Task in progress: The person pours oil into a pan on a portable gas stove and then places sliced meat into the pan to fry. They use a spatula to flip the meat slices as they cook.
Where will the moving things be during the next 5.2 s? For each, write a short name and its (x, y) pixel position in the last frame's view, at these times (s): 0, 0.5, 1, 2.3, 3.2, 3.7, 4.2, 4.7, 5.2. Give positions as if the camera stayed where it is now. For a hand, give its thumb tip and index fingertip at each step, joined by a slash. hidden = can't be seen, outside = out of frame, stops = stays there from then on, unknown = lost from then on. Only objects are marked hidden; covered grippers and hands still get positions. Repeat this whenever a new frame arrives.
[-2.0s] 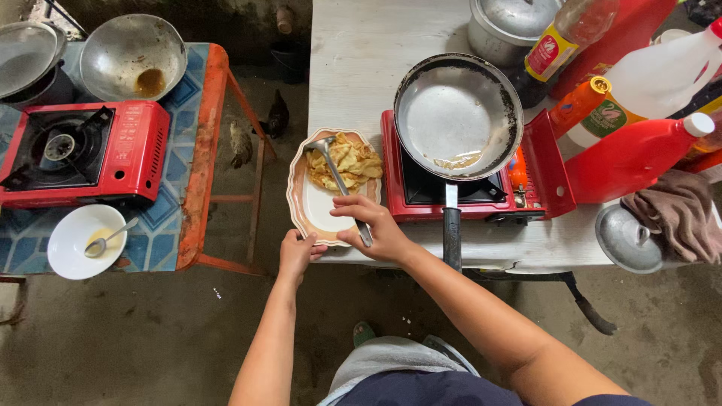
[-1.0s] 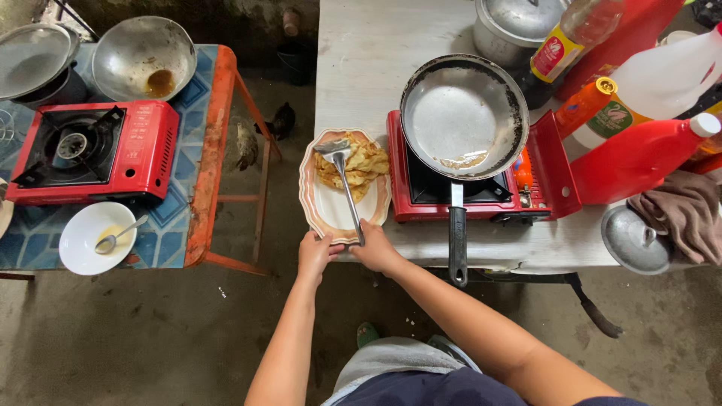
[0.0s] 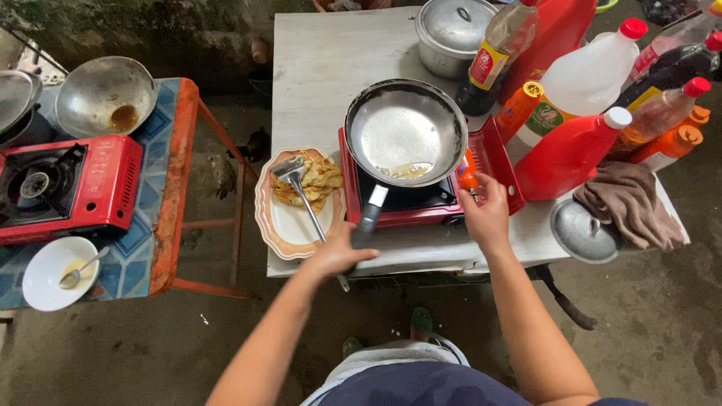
frying pan with black handle: (406, 133) (407, 138) (412, 140) (404, 150) stops
red plastic oil jug: (565, 157) (565, 157) (565, 157) (553, 151) (528, 129) (515, 129) (527, 129) (527, 133) (514, 133)
white jug cap: (617, 117) (617, 117) (617, 117) (596, 109) (436, 113) (398, 119) (360, 101) (359, 107) (419, 104)
left hand: (374, 256)/(354, 234) (289, 208)/(294, 187) (284, 184)/(289, 165) (277, 191)/(279, 142) (439, 127)/(433, 111) (396, 99)/(393, 133) (370, 112)/(355, 94) (366, 120)/(352, 100) (420, 110)/(414, 107)
right hand: (461, 193)/(476, 175) (482, 157)/(499, 138) (483, 141)/(501, 116) (577, 139)/(588, 131) (467, 124)/(460, 103) (451, 124)/(441, 111) (456, 131)/(450, 125) (457, 130)/(454, 127) (462, 107)/(458, 89)

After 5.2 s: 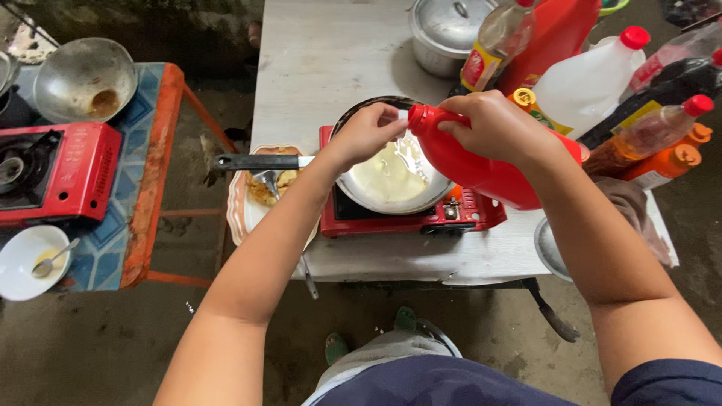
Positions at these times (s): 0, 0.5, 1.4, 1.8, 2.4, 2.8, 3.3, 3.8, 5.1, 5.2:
red plastic oil jug: (496, 156) (524, 162) (495, 156) (494, 155) (522, 162) (545, 158) (539, 158) (539, 164) stops
white jug cap: (402, 116) (400, 114) (397, 125) (413, 116) (459, 121) (481, 127) (506, 110) (588, 126) hidden hidden
left hand: (403, 123)/(398, 118) (404, 120)/(395, 116) (401, 128)/(393, 120) (425, 102)/(415, 117) (473, 103)/(444, 124) (499, 123)/(473, 118) (489, 156)/(489, 91) (414, 141)/(389, 117) (124, 228)/(171, 201) (84, 249)/(134, 217)
right hand: (443, 125)/(441, 105) (460, 148)/(446, 137) (437, 132)/(431, 115) (451, 127)/(447, 104) (493, 136)/(492, 112) (518, 135)/(513, 113) (535, 130)/(533, 111) (582, 156)/(587, 145) (370, 131)/(329, 130) (335, 135)/(295, 134)

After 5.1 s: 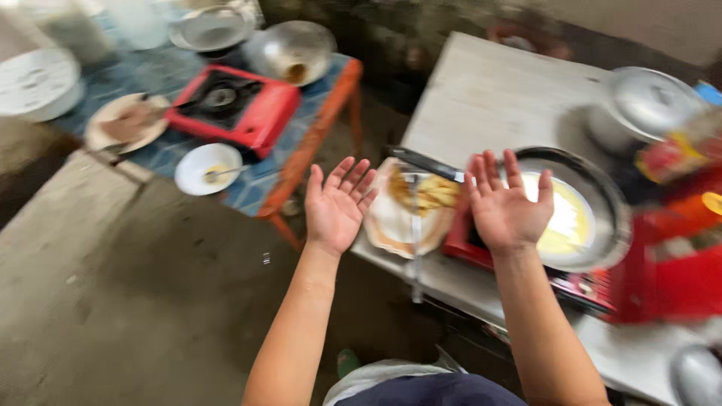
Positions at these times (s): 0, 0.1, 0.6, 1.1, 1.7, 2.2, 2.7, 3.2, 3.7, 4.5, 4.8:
round plate with black pattern: (128, 123) (128, 123) (128, 123) (128, 123) (128, 123) (128, 106) (55, 77) (19, 79) (63, 125) outside outside
metal spoon: hidden hidden (158, 121) (158, 121) (158, 121) (151, 112) (86, 78) (73, 77) (215, 126) (624, 199) (671, 208)
round pink meat slice: hidden hidden hidden hidden (172, 132) (169, 123) (118, 118) (135, 117) (237, 135) (522, 201) (545, 198)
rough brownish meat slice: hidden hidden hidden hidden (182, 155) (181, 145) (153, 139) (188, 145) (272, 182) (506, 263) (537, 259)
round pink meat slice: hidden hidden hidden hidden hidden hidden (152, 160) (190, 165) (270, 181) (459, 227) (480, 224)
thin ragged meat slice: hidden hidden hidden hidden hidden hidden (132, 162) (163, 168) (246, 173) (450, 201) (471, 198)
left hand: (314, 167)/(350, 162) (282, 171)/(319, 162) (174, 197)/(204, 179) (155, 184)/(173, 172) (161, 184)/(174, 178) (161, 192)/(173, 187) (131, 187)/(155, 183) (199, 196)/(206, 191) (267, 219)/(275, 210) (423, 239)/(440, 238) (444, 236)/(454, 241)
right hand: (547, 168)/(505, 154) (516, 160)/(475, 147) (354, 126)/(320, 126) (245, 129)/(226, 140) (226, 170)/(235, 176) (221, 154)/(225, 151) (219, 143)/(220, 140) (250, 128)/(256, 110) (354, 177)/(353, 161) (615, 211)/(604, 208) (636, 215)/(621, 207)

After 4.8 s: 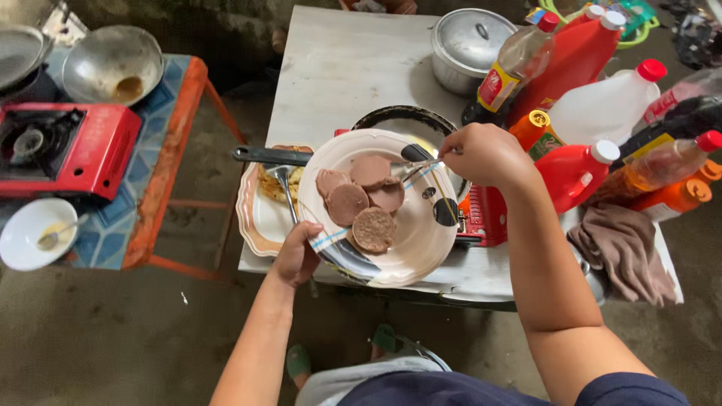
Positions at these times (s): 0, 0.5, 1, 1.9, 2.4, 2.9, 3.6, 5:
round plate with black pattern: (378, 208) (352, 179) (319, 171) (254, 156) (263, 161) (281, 166) (274, 169) (291, 160)
metal spoon: (413, 166) (386, 150) (360, 133) (394, 143) (398, 117) (335, 130) (333, 145) (435, 133)
round pink meat slice: (370, 170) (344, 153) (328, 131) (373, 152) stops
round pink meat slice: hidden hidden (337, 171) (272, 153) (283, 156) (305, 161) (313, 166) (399, 139)
rough brownish meat slice: (373, 230) (352, 213) (330, 208) (279, 189) (287, 193) (307, 196) (307, 201) (311, 194)
round pink meat slice: (346, 204) (326, 195) (304, 191) (246, 185) (256, 186) (277, 187) stops
thin ragged meat slice: (331, 183) (305, 175) (282, 172) (220, 172) (230, 174) (254, 173) (259, 172) (258, 168)
round pink meat slice: hidden hidden hidden (268, 141) (278, 142) (300, 146) (307, 149) (310, 152)
left hand: (316, 227)/(328, 228) (301, 221)/(311, 210) (272, 217)/(286, 208) (226, 217)/(240, 200) (235, 218)/(250, 200) (257, 217)/(270, 209) (260, 215)/(276, 200) (259, 213)/(274, 198)
right hand: (453, 160)/(445, 155) (415, 155)/(410, 149) (405, 145)/(395, 141) (431, 145)/(424, 144) (438, 131)/(431, 124) (389, 138)/(389, 135) (391, 149)/(389, 143) (467, 139)/(462, 133)

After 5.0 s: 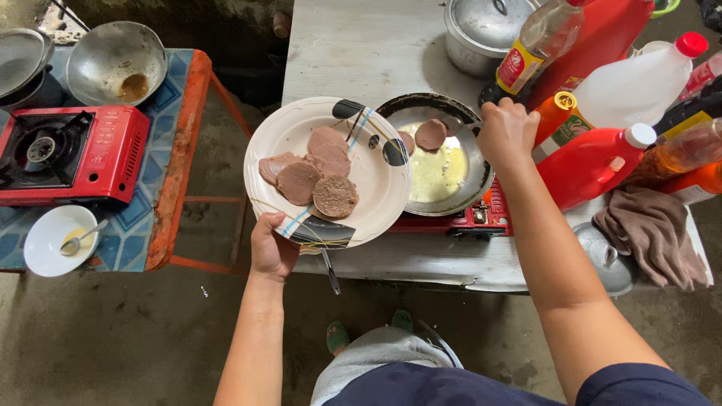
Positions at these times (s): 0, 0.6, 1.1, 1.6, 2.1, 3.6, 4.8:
round plate with black pattern: (327, 173) (328, 169) (336, 167) (335, 163) (329, 149) (308, 141) (336, 147)
metal spoon: (465, 125) (400, 135) (384, 158) (387, 156) (384, 145) (449, 155) (416, 138)
rough brownish meat slice: (335, 196) (337, 193) (344, 192) (343, 189) (345, 175) (417, 157) (416, 180)
round pink meat slice: hidden hidden hidden hidden hidden (327, 166) (351, 175)
round pink meat slice: (299, 183) (300, 180) (310, 176) (309, 172) (304, 163) (287, 157) (313, 160)
thin ragged meat slice: (274, 167) (276, 165) (285, 160) (284, 156) (278, 150) (259, 145) (286, 146)
round pink meat slice: (327, 148) (326, 144) (335, 142) (333, 139) (323, 126) (303, 122) (334, 127)
left hand: (278, 214)/(292, 198) (282, 211)/(294, 198) (290, 205)/(296, 203) (290, 201)/(301, 192) (293, 194)/(299, 185) (279, 189)/(287, 183) (300, 188)/(302, 181)
right hand: (492, 127)/(486, 121) (444, 137)/(445, 130) (424, 157)/(423, 151) (426, 150)/(425, 144) (423, 141)/(426, 138) (478, 152)/(480, 148) (463, 133)/(466, 129)

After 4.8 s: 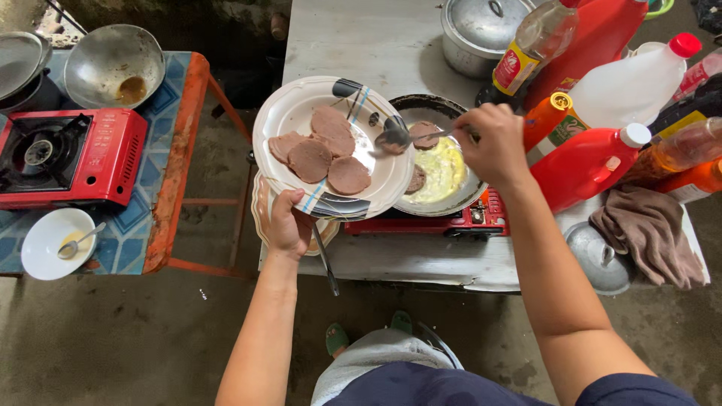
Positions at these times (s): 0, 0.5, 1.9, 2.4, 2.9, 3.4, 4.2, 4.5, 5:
round plate with black pattern: (333, 148) (346, 151) (333, 149) (334, 145) (328, 144) (341, 152) (348, 152) (354, 152) (355, 154)
metal spoon: (413, 138) (399, 168) (477, 140) (489, 128) (447, 162) (422, 131) (409, 144) (398, 141) (398, 145)
round pink meat slice: (349, 175) (355, 182) (441, 159) (441, 159) (441, 159) (441, 159) (441, 159) hidden hidden
round pink meat slice: (310, 160) (323, 161) (310, 162) (311, 158) (306, 159) (318, 164) (322, 163) (328, 163) (329, 164)
thin ragged meat slice: (283, 147) (299, 146) (284, 149) (284, 146) (278, 146) (291, 151) (297, 147) (302, 146) (305, 147)
round pink meat slice: (331, 127) (345, 129) (331, 129) (331, 126) (326, 126) (339, 134) (349, 133) (356, 134) (356, 137)
left hand: (297, 188)/(299, 181) (309, 191)/(318, 187) (299, 194)/(305, 189) (298, 190)/(306, 186) (294, 191)/(300, 183) (305, 193)/(314, 188) (307, 194)/(318, 189) stops
right hand: (459, 132)/(462, 129) (430, 156)/(432, 151) (501, 134)/(504, 138) (503, 130)/(504, 127) (469, 154)/(472, 152) (466, 133)/(469, 130) (452, 141)/(456, 141) (439, 139)/(443, 137) (418, 152)/(431, 141)

